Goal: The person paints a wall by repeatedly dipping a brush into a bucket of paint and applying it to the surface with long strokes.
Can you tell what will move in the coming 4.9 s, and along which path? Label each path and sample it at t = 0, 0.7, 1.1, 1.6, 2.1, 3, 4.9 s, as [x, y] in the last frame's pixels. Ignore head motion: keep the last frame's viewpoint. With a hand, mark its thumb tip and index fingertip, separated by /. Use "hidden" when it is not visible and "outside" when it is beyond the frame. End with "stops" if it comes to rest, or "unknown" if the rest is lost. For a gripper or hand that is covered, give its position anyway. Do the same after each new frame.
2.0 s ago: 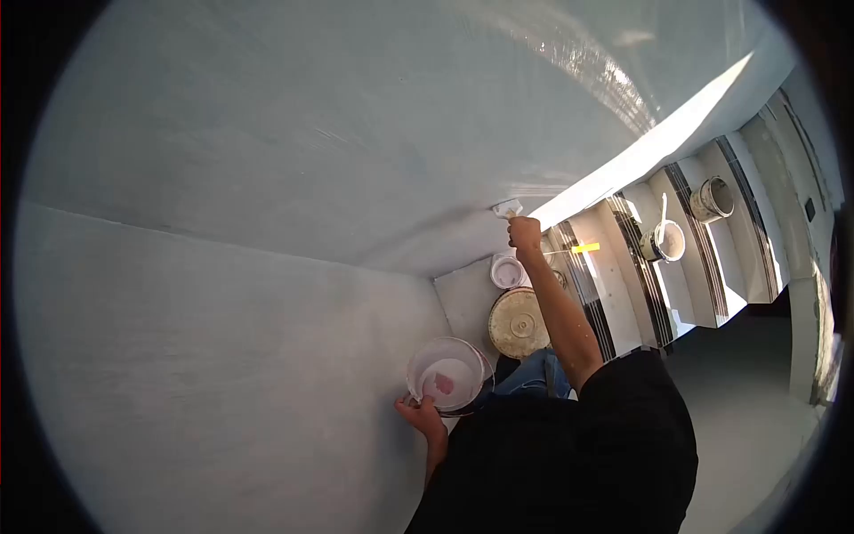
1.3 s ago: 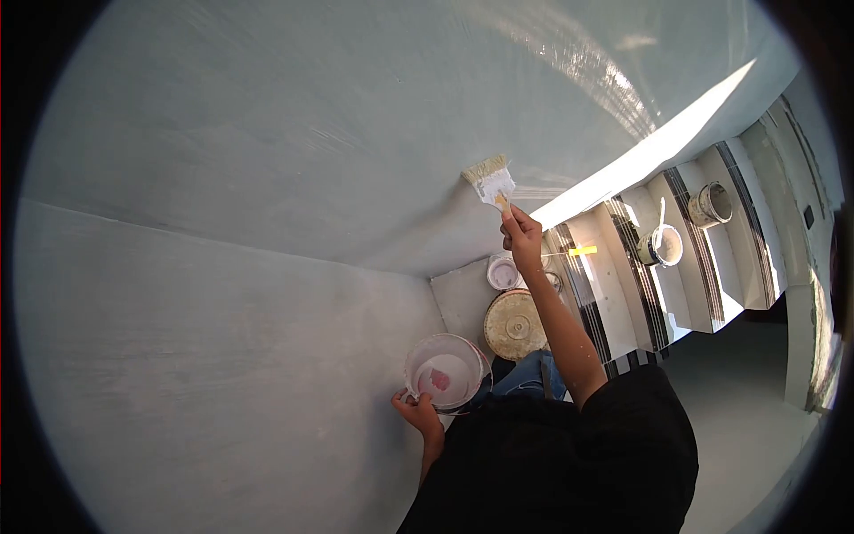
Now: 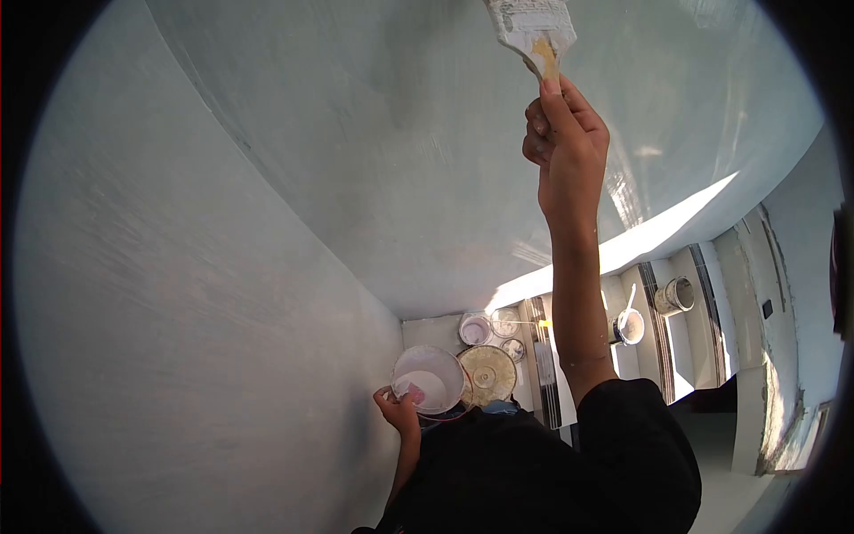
wide paintbrush with red-tipped handle: [542, 48] [490, 300] [474, 290] [458, 245] [466, 279] outside hidden
right hand: [546, 83]/[525, 70] [489, 306]/[485, 309] [471, 296]/[467, 298] [459, 257]/[451, 258] [463, 283]/[459, 287] outside unknown

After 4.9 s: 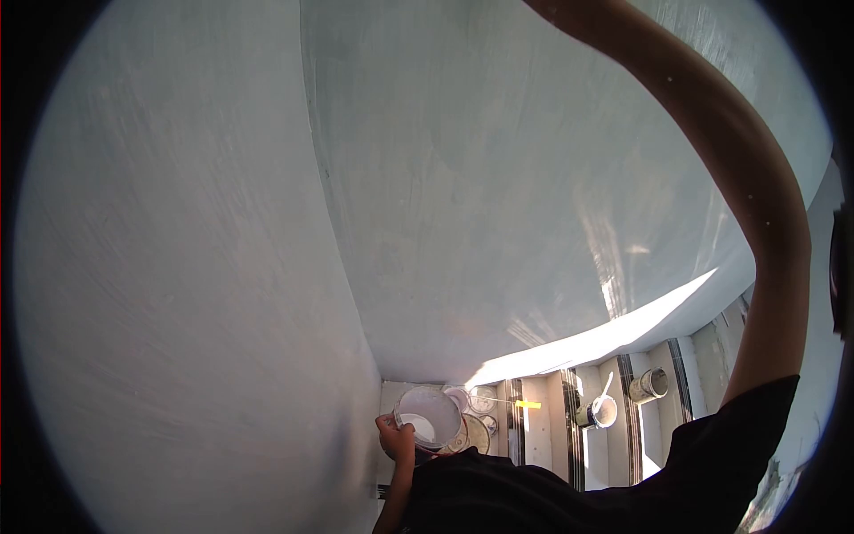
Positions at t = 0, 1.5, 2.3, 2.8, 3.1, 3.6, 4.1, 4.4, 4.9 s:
wide paintbrush with red-tipped handle: hidden hidden [515, 369] [521, 421] [521, 426] [512, 436] [498, 446] [490, 424] [466, 431]
small paint bucket with blue label and red handle: hidden hidden [470, 450] [491, 433] [495, 434] [490, 440] [491, 440] [491, 439] [482, 435]

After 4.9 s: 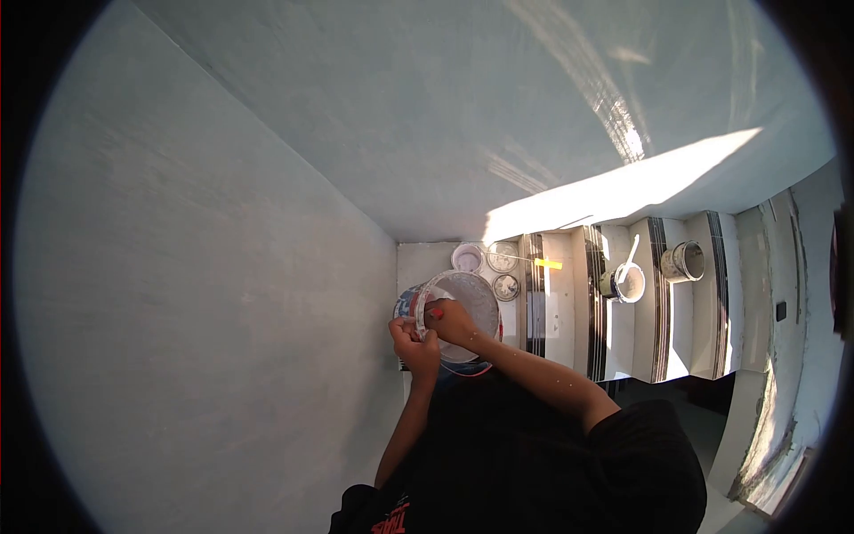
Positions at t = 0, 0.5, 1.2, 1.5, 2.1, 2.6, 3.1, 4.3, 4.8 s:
wide paintbrush with red-tipped handle: [436, 308] [423, 256] [342, 137] [382, 190] [338, 155] [378, 160] [351, 160] [414, 167] [390, 158]
small paint bucket with blue label and red handle: [451, 315] [414, 290] [384, 342] [393, 378] [419, 416] [431, 432] [431, 425] [429, 436] [429, 428]
left hand: [426, 330]/[408, 319] [394, 305]/[374, 302] [383, 364]/[366, 367] [391, 397]/[378, 403] [418, 427]/[419, 442] [431, 445]/[435, 459] [436, 445]/[434, 453] [430, 445]/[440, 457] [432, 440]/[435, 450]
right hand: [426, 315]/[425, 315] [432, 248]/[427, 244] [349, 145]/[337, 141] [385, 188]/[382, 186] [344, 156]/[335, 155] [382, 157]/[378, 156] [355, 156]/[349, 153] [424, 166]/[418, 165] [402, 159]/[391, 158]

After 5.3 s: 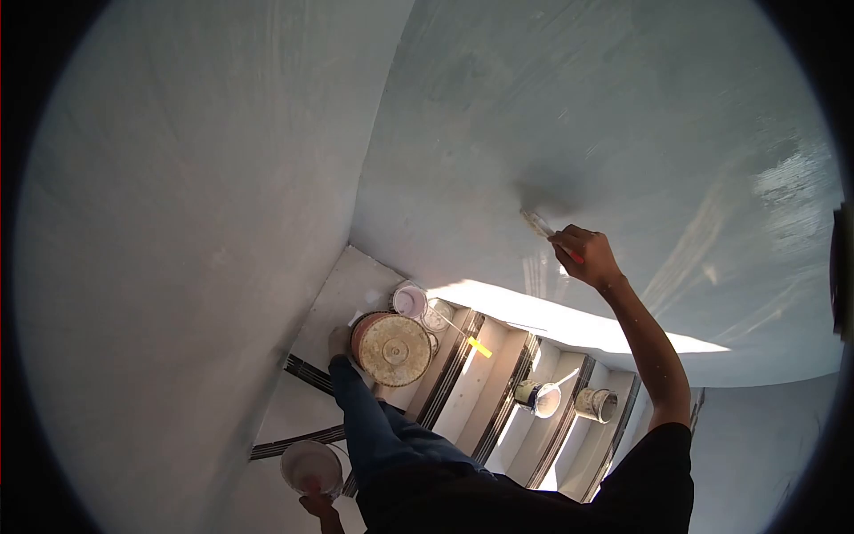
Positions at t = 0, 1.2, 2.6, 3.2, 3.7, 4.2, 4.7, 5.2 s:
wide paintbrush with red-tipped handle: [550, 235] [728, 230] hidden [534, 229] [722, 117] [621, 168] [548, 206] [468, 260]
small paint bucket with blue label and red handle: [311, 470] [305, 456] [311, 454] [306, 461] [291, 463] [292, 468] [287, 474] [287, 474]
left hand: [311, 479]/[311, 492] [308, 467]/[306, 475] [323, 439]/[300, 427] [314, 432]/[291, 420] [308, 433]/[285, 417] [304, 436]/[281, 419] [303, 442]/[278, 424] [300, 447]/[273, 429]
right hand: [558, 247]/[553, 240] [720, 247]/[722, 236] unknown

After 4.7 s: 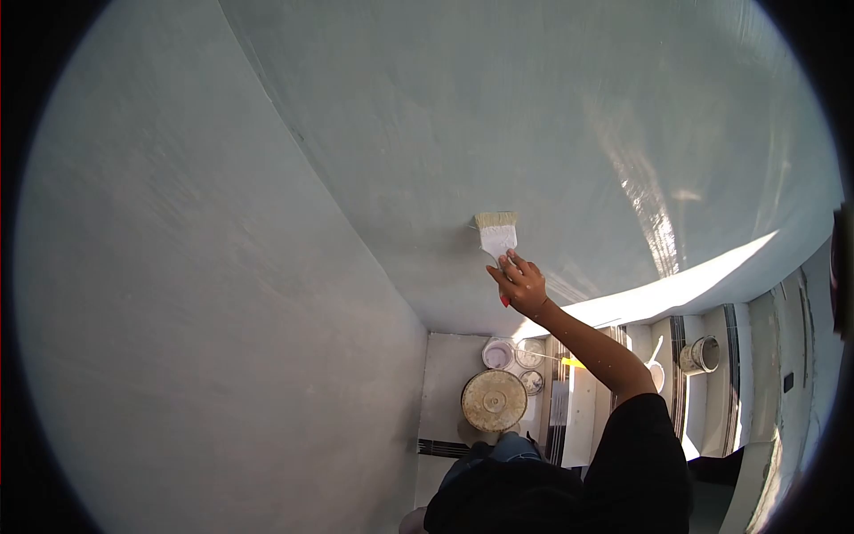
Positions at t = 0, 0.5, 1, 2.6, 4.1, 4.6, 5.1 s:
wide paintbrush with red-tipped handle: [500, 251] [495, 310] [489, 320] hidden hidden [465, 268] [512, 355]
small paint bucket with blue label and red handle: [414, 522] [414, 522] [414, 523] hidden hidden hidden [437, 500]
left hand: [420, 494]/[400, 488] [418, 499]/[397, 492] [421, 505]/[399, 498] [410, 422]/[383, 409] [408, 478]/[378, 469] [409, 498]/[380, 491] [430, 508]/[417, 506]
right hand: [502, 279]/[490, 268] [495, 328]/[488, 319] [496, 331]/[488, 326] unknown

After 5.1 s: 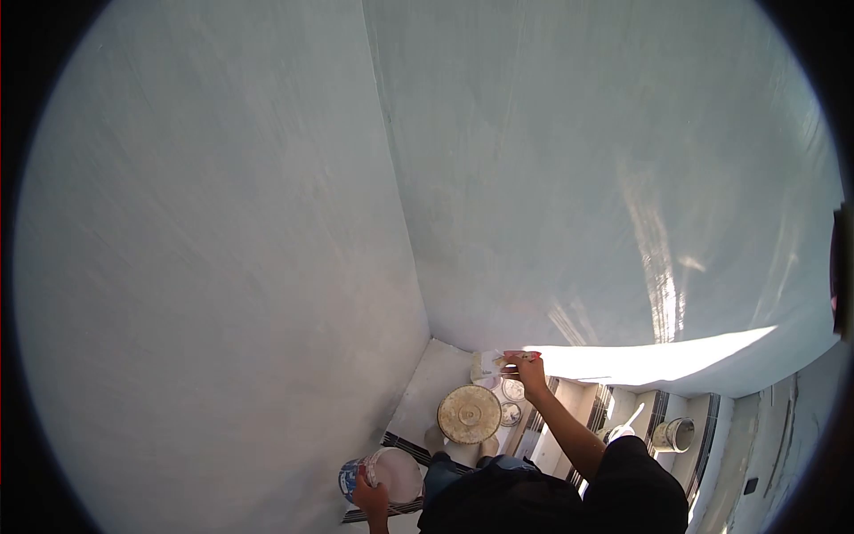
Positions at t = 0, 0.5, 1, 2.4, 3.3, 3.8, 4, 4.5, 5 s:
wide paintbrush with red-tipped handle: [500, 363] [492, 409] [476, 403] [432, 367] [442, 202] [480, 29] [477, 129] [467, 142] [458, 154]
small paint bucket with blue label and red handle: [386, 478] [453, 419] [487, 415] [428, 372] [428, 353] [432, 377] [430, 375] [420, 384] [422, 385]
left hand: [377, 484]/[365, 477] [434, 436]/[423, 442] [471, 427]/[462, 435] [419, 386]/[406, 392] [411, 368]/[401, 375] [414, 387]/[404, 392] [417, 389]/[406, 394] [408, 398]/[396, 403] [407, 397]/[394, 400]
right hand: [506, 356]/[504, 354] [499, 407]/[493, 405] [478, 406]/[475, 403] [442, 366]/[438, 364] [452, 191]/[447, 193] [478, 28]/[469, 31] [487, 115]/[478, 118] outside [458, 176]/[458, 170]

